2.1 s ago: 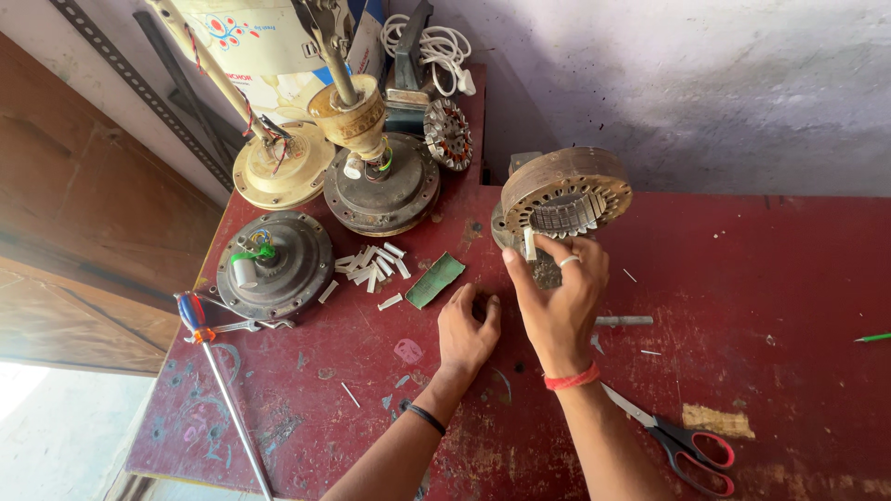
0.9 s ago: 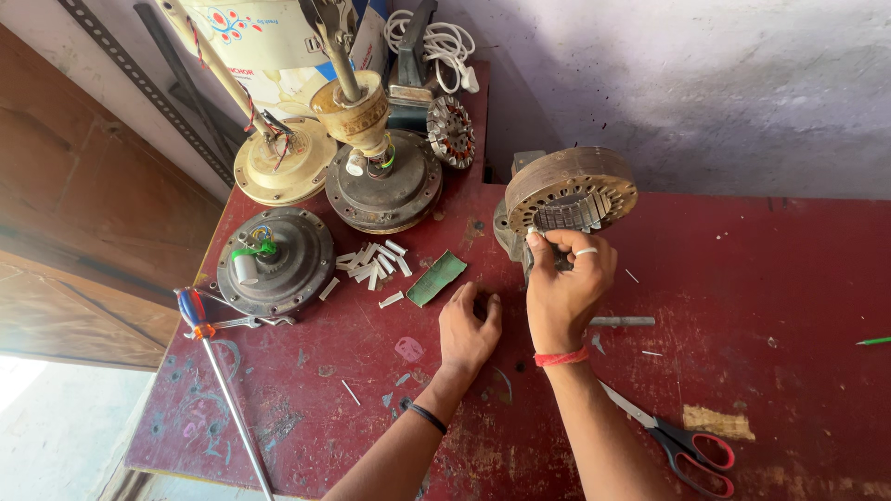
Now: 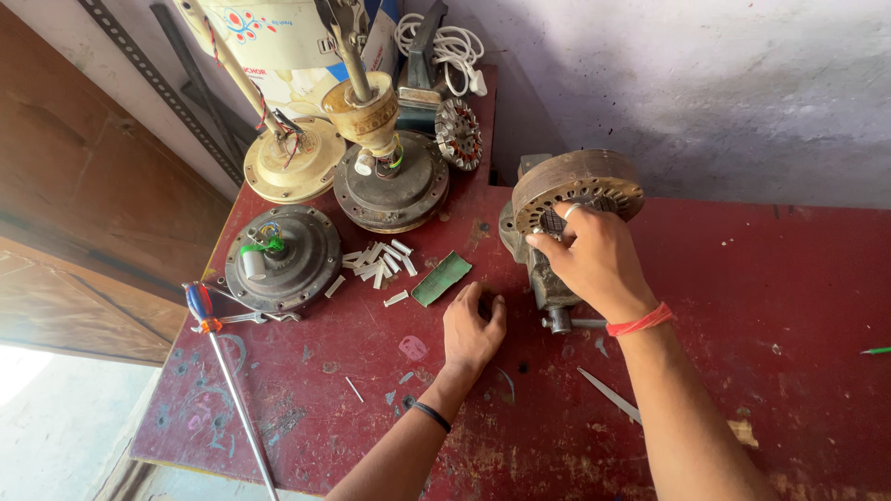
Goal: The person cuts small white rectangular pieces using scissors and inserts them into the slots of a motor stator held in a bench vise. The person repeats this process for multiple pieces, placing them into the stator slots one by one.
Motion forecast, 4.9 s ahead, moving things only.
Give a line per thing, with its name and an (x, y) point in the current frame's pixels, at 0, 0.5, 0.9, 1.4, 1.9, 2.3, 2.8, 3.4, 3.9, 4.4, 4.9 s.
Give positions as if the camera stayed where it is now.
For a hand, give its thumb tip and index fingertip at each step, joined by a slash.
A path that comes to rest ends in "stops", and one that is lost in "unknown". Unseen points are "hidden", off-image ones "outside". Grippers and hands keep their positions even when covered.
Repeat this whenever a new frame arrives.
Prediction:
small white rectangular insulation piece: (395, 298) (395, 298) (395, 298) (395, 298) (395, 298) (395, 298) (398, 300) (509, 347) (508, 350) (510, 352) (502, 355)
left hand: (500, 297)/(491, 295) (501, 297)/(492, 295) (501, 298)/(492, 296) (502, 301)/(493, 296) (496, 308)/(492, 303) (387, 311)/(372, 288) (388, 302)/(385, 298) (496, 360)/(499, 349) (496, 357)/(498, 343) (497, 355)/(497, 341) (485, 354)/(486, 340)
right hand: (532, 237)/(552, 213) (528, 245)/(554, 220) (526, 234)/(556, 211) (535, 232)/(556, 211) (577, 354)/(579, 337) (599, 393)/(597, 372) (599, 395)/(591, 374) (527, 355)/(520, 355) (523, 353)/(518, 355) (520, 353)/(516, 359) (513, 351)/(516, 358)

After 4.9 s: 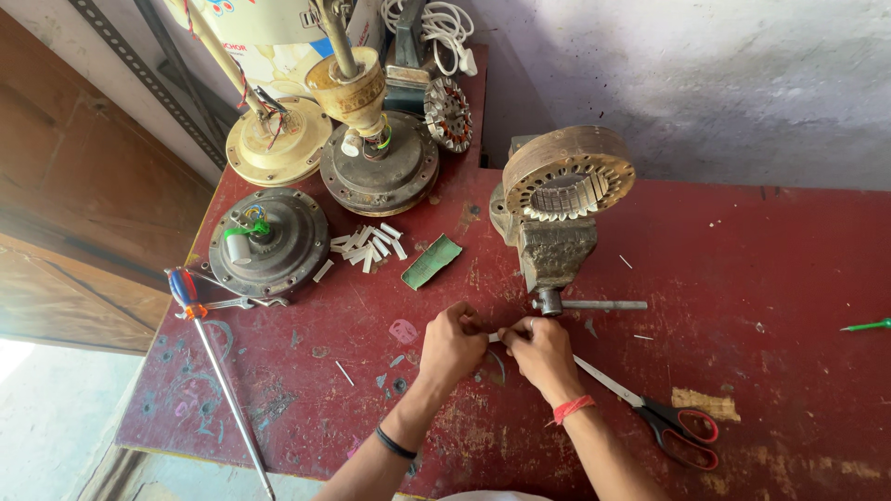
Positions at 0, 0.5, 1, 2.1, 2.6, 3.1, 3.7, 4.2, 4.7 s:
scissors with red and black handles: (649, 408) (649, 408) (649, 408) (588, 358) (596, 353) (610, 370) (607, 369) (602, 374) (591, 356)
left hand: (477, 336)/(478, 322) (482, 341)/(479, 332) (489, 342)/(472, 325) (492, 333)/(509, 319) (492, 326)/(495, 317) (520, 327)/(490, 305) (514, 311)/(501, 294) (512, 308)/(501, 291) (518, 319)/(492, 297)
right hand: (504, 333)/(507, 340) (504, 341)/(521, 350) (511, 344)/(523, 354) (544, 345)/(534, 332) (556, 352)/(537, 326) (558, 353)/(535, 326) (558, 357)/(528, 319) (559, 362)/(529, 327) (555, 353)/(531, 323)

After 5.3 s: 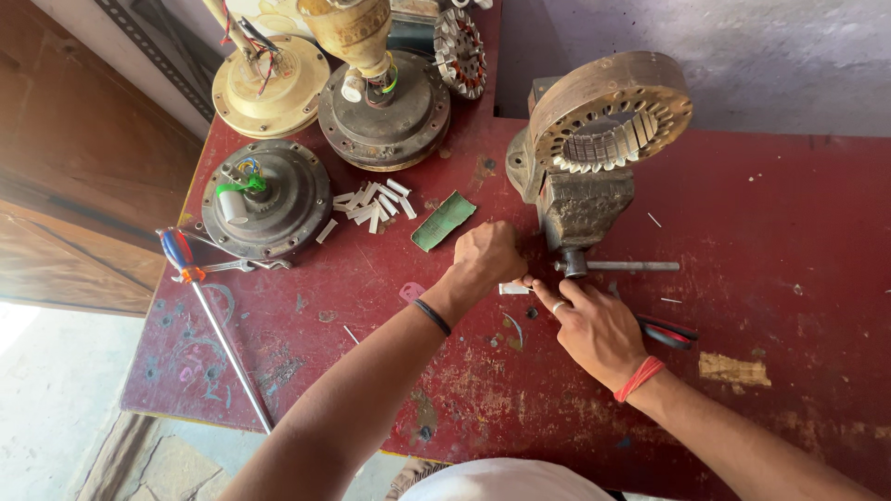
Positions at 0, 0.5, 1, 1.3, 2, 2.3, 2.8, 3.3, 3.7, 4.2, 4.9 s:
small white rectangular insulation piece: (514, 288) (514, 288) (514, 286) (517, 282) (510, 286) (510, 300) (499, 299) (500, 296) (506, 295) stops
scissors with red and black handles: (618, 317) (616, 312) (619, 318) (620, 325) (618, 333) (615, 330) (593, 355) (592, 355) (591, 350) (595, 348) (599, 349)
left hand: (525, 276)/(504, 260) (528, 277)/(508, 256) (530, 281)/(511, 256) (525, 292)/(520, 280) (510, 303)/(515, 282) (488, 306)/(507, 287) (502, 309)/(499, 289) (504, 309)/(492, 277) (508, 308)/(485, 260) (507, 309)/(484, 259) (515, 318)/(484, 261)
right hand: (574, 314)/(541, 281) (569, 311)/(540, 282) (568, 315)/(538, 287) (573, 327)/(543, 294) (566, 313)/(562, 306) (545, 304)/(556, 303) (532, 317)/(540, 315) (525, 311)/(541, 321) (526, 314)/(538, 316) (535, 313)/(549, 317) (530, 323)/(538, 313)

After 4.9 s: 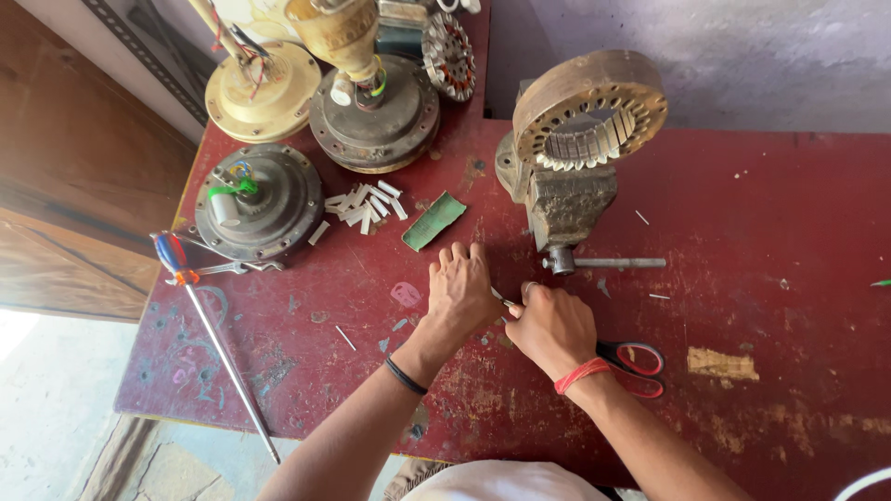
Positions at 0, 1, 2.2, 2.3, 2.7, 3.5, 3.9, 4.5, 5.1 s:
scissors with red and black handles: (585, 342) (581, 343) (590, 318) (585, 324) (580, 321) (579, 317) (576, 326) stops
left hand: (502, 313)/(471, 258) (464, 290)/(493, 268) (500, 280)/(478, 262) (504, 282)/(478, 259) (506, 281)/(473, 260) (500, 273)/(487, 256) (498, 273)/(490, 257) (504, 282)/(479, 263) (497, 275)/(486, 259)
right hand: (517, 317)/(524, 308) (520, 302)/(536, 316) (522, 304)/(521, 297) (521, 304)/(518, 295) (524, 305)/(510, 289) (524, 307)/(509, 285) (520, 314)/(504, 293) (519, 310)/(515, 290) (523, 315)/(509, 285)

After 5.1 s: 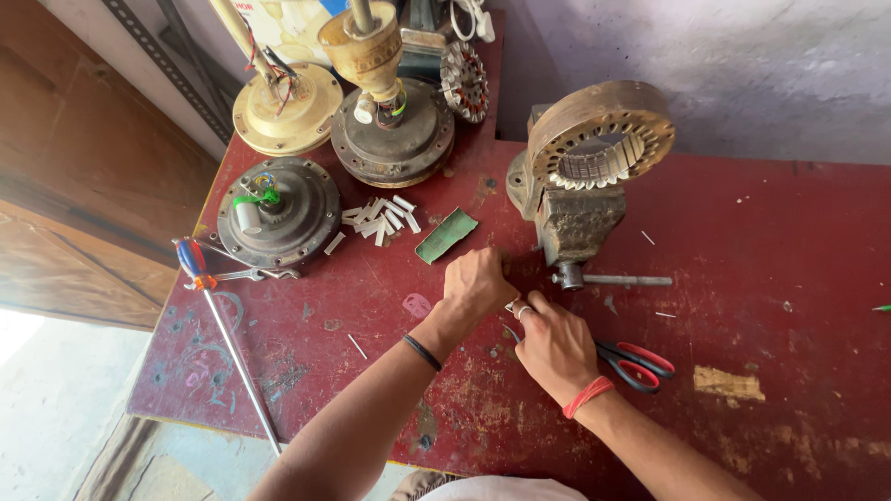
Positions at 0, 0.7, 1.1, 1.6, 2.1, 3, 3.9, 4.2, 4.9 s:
small white rectangular insulation piece: (511, 305) (494, 294) (507, 300) (509, 297) (518, 295) (508, 298) (513, 306) stops
scissors with red and black handles: (593, 345) (603, 353) (597, 355) (595, 351) (596, 344) (609, 377) (597, 344) (601, 344) (603, 349)
left hand: (512, 293)/(501, 276) (502, 302)/(490, 283) (511, 308)/(506, 291) (510, 306)/(491, 267) (522, 302)/(493, 258) (520, 311)/(495, 279) (503, 320)/(518, 291) stops
right hand: (537, 332)/(524, 302) (540, 314)/(541, 313) (540, 316)/(543, 318) (536, 316)/(543, 320) (533, 311)/(536, 308) (553, 324)/(549, 314) (548, 334)/(535, 317) stops

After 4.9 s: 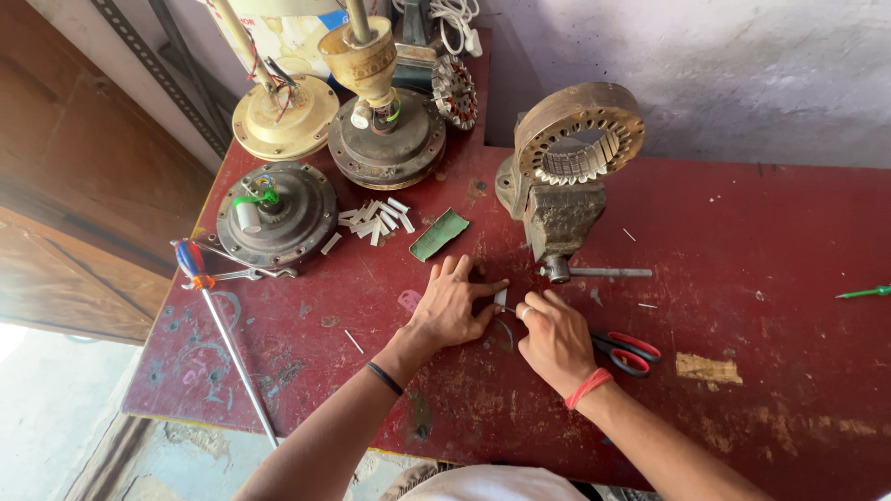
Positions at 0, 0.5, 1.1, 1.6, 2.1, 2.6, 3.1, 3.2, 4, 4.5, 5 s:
small white rectangular insulation piece: (500, 299) (501, 303) (489, 304) (548, 284) (575, 282) (568, 267) (579, 235) (578, 216) (558, 207) (547, 189) (532, 192)
scissors with red and black handles: (585, 335) (582, 330) (644, 369) (615, 357) (615, 357) (615, 357) (615, 357) (615, 357) (615, 357) (615, 357) hidden
left hand: (495, 312)/(505, 285) (496, 313)/(507, 284) (492, 312)/(484, 294) (548, 296)/(542, 295) (561, 288)/(563, 280) (563, 275)/(565, 249) (562, 229)/(563, 213) (569, 223)/(571, 205) (548, 196)/(543, 196) (512, 183)/(500, 128) (525, 195)/(521, 138)
right hand: (540, 327)/(523, 310) (538, 321)/(526, 303) (588, 341)/(580, 331) (565, 303)/(561, 277) (583, 299)/(590, 272) (582, 282)/(579, 268) (585, 243)/(586, 214) (591, 221)/(591, 197) (550, 210)/(560, 203) (556, 196)/(557, 195) (534, 202)/(534, 203)

